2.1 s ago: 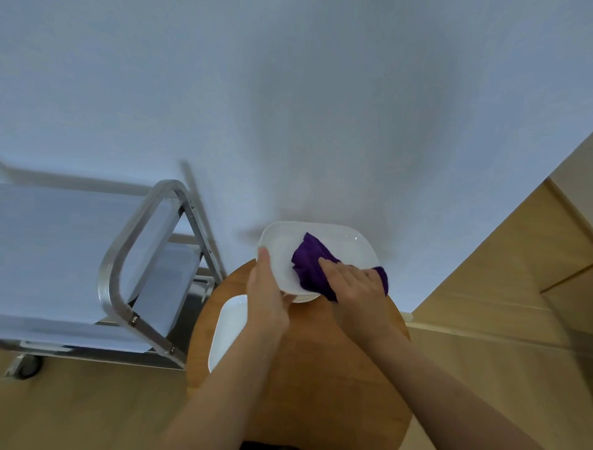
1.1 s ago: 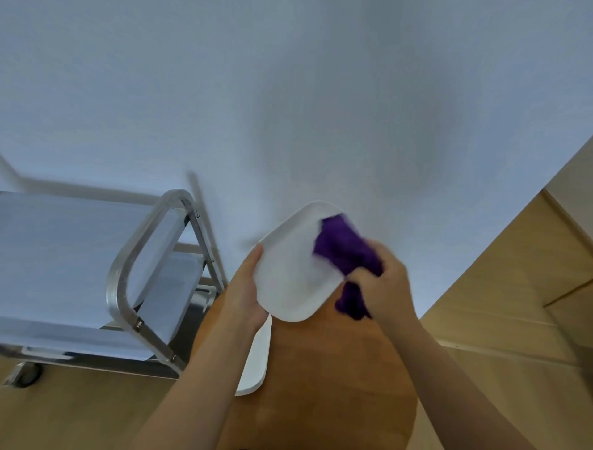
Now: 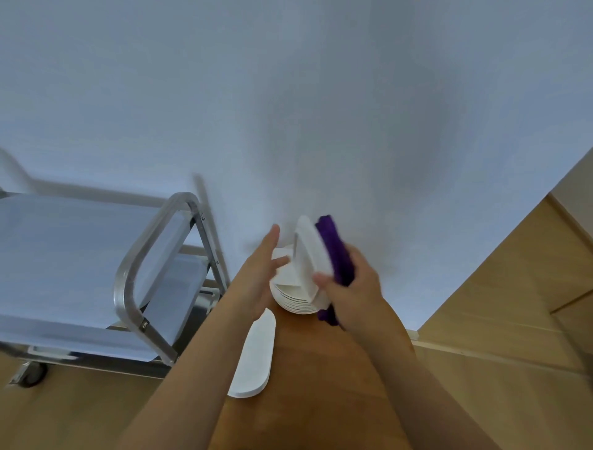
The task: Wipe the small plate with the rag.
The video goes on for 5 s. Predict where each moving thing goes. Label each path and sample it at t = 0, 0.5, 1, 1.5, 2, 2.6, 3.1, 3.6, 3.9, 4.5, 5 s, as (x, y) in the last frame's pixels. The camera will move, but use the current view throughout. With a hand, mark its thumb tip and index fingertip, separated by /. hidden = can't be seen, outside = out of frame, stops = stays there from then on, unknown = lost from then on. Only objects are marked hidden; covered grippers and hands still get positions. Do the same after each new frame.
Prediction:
purple rag: (335, 255) (375, 295) (280, 253) (337, 269) (357, 260) (363, 243) (316, 285) (282, 242) (299, 264) (312, 338) (304, 348)
small white oblong plate: (312, 260) (304, 259) (323, 275) (317, 282) (316, 249) (334, 262) (312, 234) (301, 230) (286, 250) (234, 325) (243, 351)
left hand: (278, 225)/(283, 239) (233, 238)/(269, 237) (281, 257)/(293, 244) (278, 228)/(301, 245) (251, 211)/(279, 217) (305, 243)/(327, 246) (286, 233)/(295, 232) (273, 237)/(287, 230) (264, 245)/(280, 242) (243, 324)/(235, 314) (267, 360)/(258, 337)
right hand: (311, 271)/(325, 245) (374, 253)/(374, 261) (273, 260)/(271, 220) (328, 228)/(325, 228) (371, 228)/(370, 232) (366, 213)/(373, 196) (319, 268)/(326, 237) (279, 257)/(278, 228) (297, 281)/(302, 255) (311, 315)/(312, 309) (302, 325)/(305, 316)

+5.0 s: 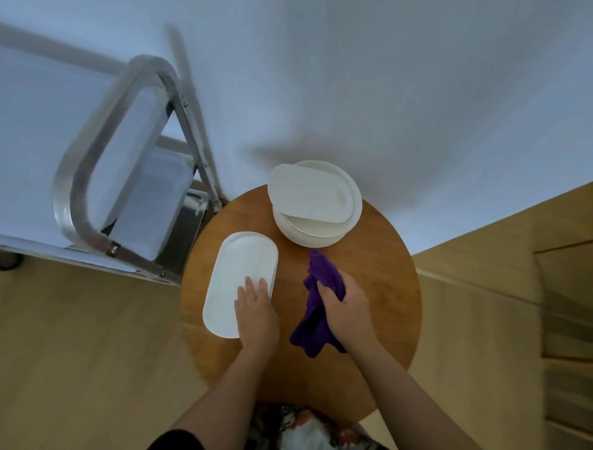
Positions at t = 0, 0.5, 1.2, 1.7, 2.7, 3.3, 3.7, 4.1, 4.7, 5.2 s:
purple rag: (318, 306) (322, 278) (357, 261) (416, 251) (347, 246) (384, 321) (432, 250) (346, 237) (447, 213) (335, 295)
small white oblong plate: (239, 283) (244, 294) stops
small white oblong plate: (310, 194) (310, 194) (301, 194) (358, 212) (398, 256) (392, 265) (378, 257) (407, 262) (396, 271) (372, 246)
left hand: (268, 300)/(258, 273) (268, 229)/(256, 226) (258, 191)/(262, 196) (301, 211)/(311, 208) (316, 213)/(349, 213) (321, 211)/(370, 225) (317, 199)/(357, 205) (324, 201)/(352, 196) (304, 198)/(365, 204) (302, 183)/(335, 196)
right hand: (318, 279)/(322, 267) (324, 253)/(327, 245) (367, 235)/(368, 230) (423, 220)/(438, 203) (337, 258)/(317, 206) (384, 340)/(351, 316) (430, 274)/(420, 220) (324, 264)/(318, 197) (429, 231)/(470, 199) (330, 344)/(341, 266)

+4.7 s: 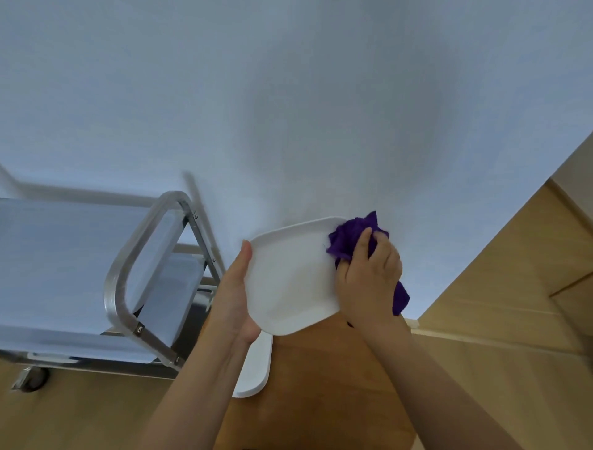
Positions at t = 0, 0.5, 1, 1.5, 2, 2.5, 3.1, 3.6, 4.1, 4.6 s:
purple rag: (357, 246) (286, 306) (361, 281) (374, 270) (313, 317) (338, 289) (318, 283) (336, 303) (276, 269) (288, 286)
small white oblong plate: (306, 274) (301, 269) (317, 251) (288, 276) (288, 324) (282, 304) (307, 248) (288, 281) (280, 273) (255, 264)
left hand: (248, 241)/(285, 241) (253, 238)/(279, 245) (259, 253)/(282, 258) (272, 288)/(280, 256) (263, 329)/(285, 306) (232, 315)/(261, 282) (293, 287)/(297, 263) (252, 251)/(289, 258) (252, 231)/(289, 241) (223, 242)/(259, 246)
right hand: (348, 259)/(369, 235) (287, 342)/(287, 286) (359, 252)/(349, 234) (366, 258)/(374, 235) (290, 305)/(286, 277) (330, 274)/(329, 249) (321, 265)/(339, 254) (329, 281)/(330, 259) (264, 278)/(253, 236) (277, 307)/(288, 272)

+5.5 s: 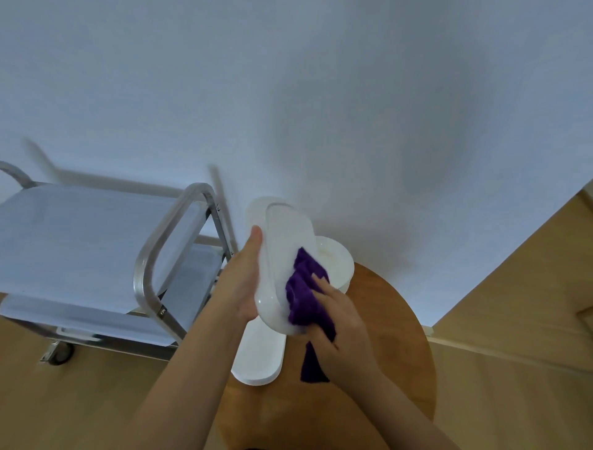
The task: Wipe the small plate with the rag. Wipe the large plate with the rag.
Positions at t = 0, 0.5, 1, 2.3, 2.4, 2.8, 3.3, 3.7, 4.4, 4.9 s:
purple rag: (308, 302) (307, 324) (347, 330) (326, 314) (332, 313) (345, 315) (367, 306) (370, 294) (361, 298) (318, 283)
small white oblong plate: (285, 264) (275, 275) (299, 309) (258, 349) stops
large round white plate: (331, 263) (331, 263) (331, 263) (331, 263) (331, 263) (305, 196) (312, 181) (317, 195) (300, 262) (316, 272)
left hand: (260, 227)/(281, 241) (260, 255)/(274, 263) (249, 303)/(250, 300) (280, 304)/(280, 317) (290, 277)/(289, 292) (292, 277)/(292, 283) (295, 275)/(288, 266) (298, 277)/(295, 263) (273, 269)/(292, 277) (272, 267)/(294, 269)
right hand: (301, 317)/(296, 283) (290, 342)/(300, 298) (337, 301)/(348, 282) (317, 294)/(329, 287) (324, 293)/(335, 286) (339, 294)/(348, 290) (369, 289)/(373, 279) (362, 270)/(370, 261) (346, 296)/(362, 269) (287, 274)/(295, 244)

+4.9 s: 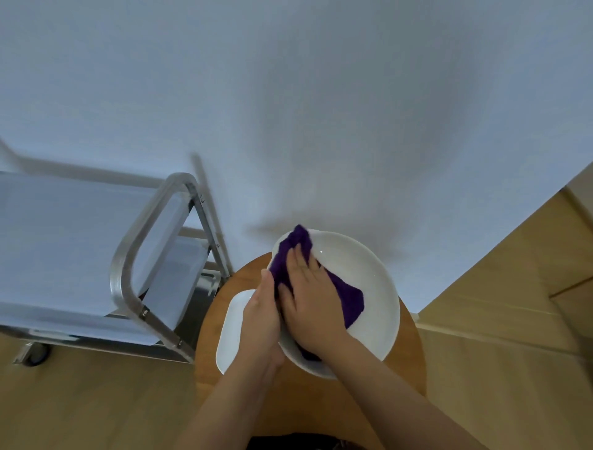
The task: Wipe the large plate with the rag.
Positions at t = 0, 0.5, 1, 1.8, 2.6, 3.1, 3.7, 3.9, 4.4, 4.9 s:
purple rag: (315, 283) (333, 329) (342, 282) (352, 269) (389, 285) (397, 264) (350, 263) (364, 262) (360, 296) (368, 293)
large round white plate: (335, 302) (330, 299) (323, 301) (325, 289) (340, 251) (301, 266) (305, 297) (304, 292) (305, 295) (321, 344)
left hand: (265, 267)/(289, 269) (269, 252)/(293, 264) (270, 247)/(290, 258) (264, 232)/(283, 245) (256, 236)/(260, 241) (262, 222)/(254, 259) (300, 259)/(274, 273) (279, 249)/(261, 266) (243, 263)/(262, 283) (276, 274)/(303, 290)
right hand: (282, 275)/(290, 242) (317, 358)/(290, 330) (339, 308)/(328, 287) (332, 283)/(340, 241) (363, 256)/(366, 224) (410, 237)/(403, 221) (328, 293)/(318, 217) (346, 276)/(348, 215) (348, 278)/(365, 266) (347, 282)/(346, 260)

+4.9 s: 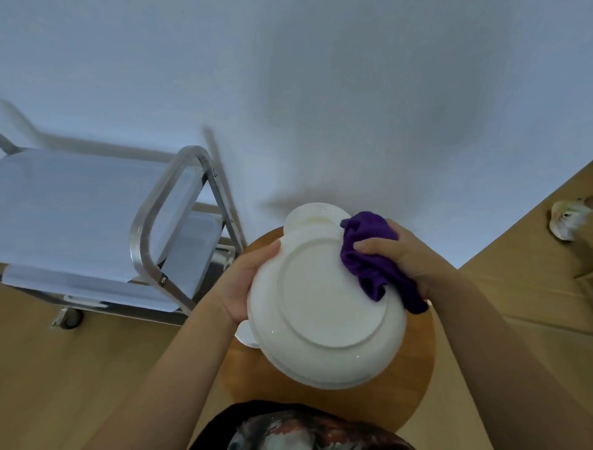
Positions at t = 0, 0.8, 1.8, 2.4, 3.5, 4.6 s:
purple rag: (375, 258) (362, 284) (367, 298) (400, 328) (376, 294) (388, 268)
large round white plate: (326, 304) (308, 265) (325, 301) (344, 315) (340, 335) (340, 335)
large round white plate: (316, 215) (316, 215) (316, 215) (316, 215) (331, 218) (345, 219)
left hand: (283, 237)/(310, 253) (294, 237)/(292, 236) (311, 261)/(313, 258) (374, 325)/(369, 309) (300, 242)/(298, 258) (314, 267)/(310, 261)
right hand: (354, 246)/(355, 226) (377, 258)/(364, 259) (370, 302)/(360, 297) (397, 316)/(396, 319) (371, 284)/(372, 282) (376, 257)/(381, 250)

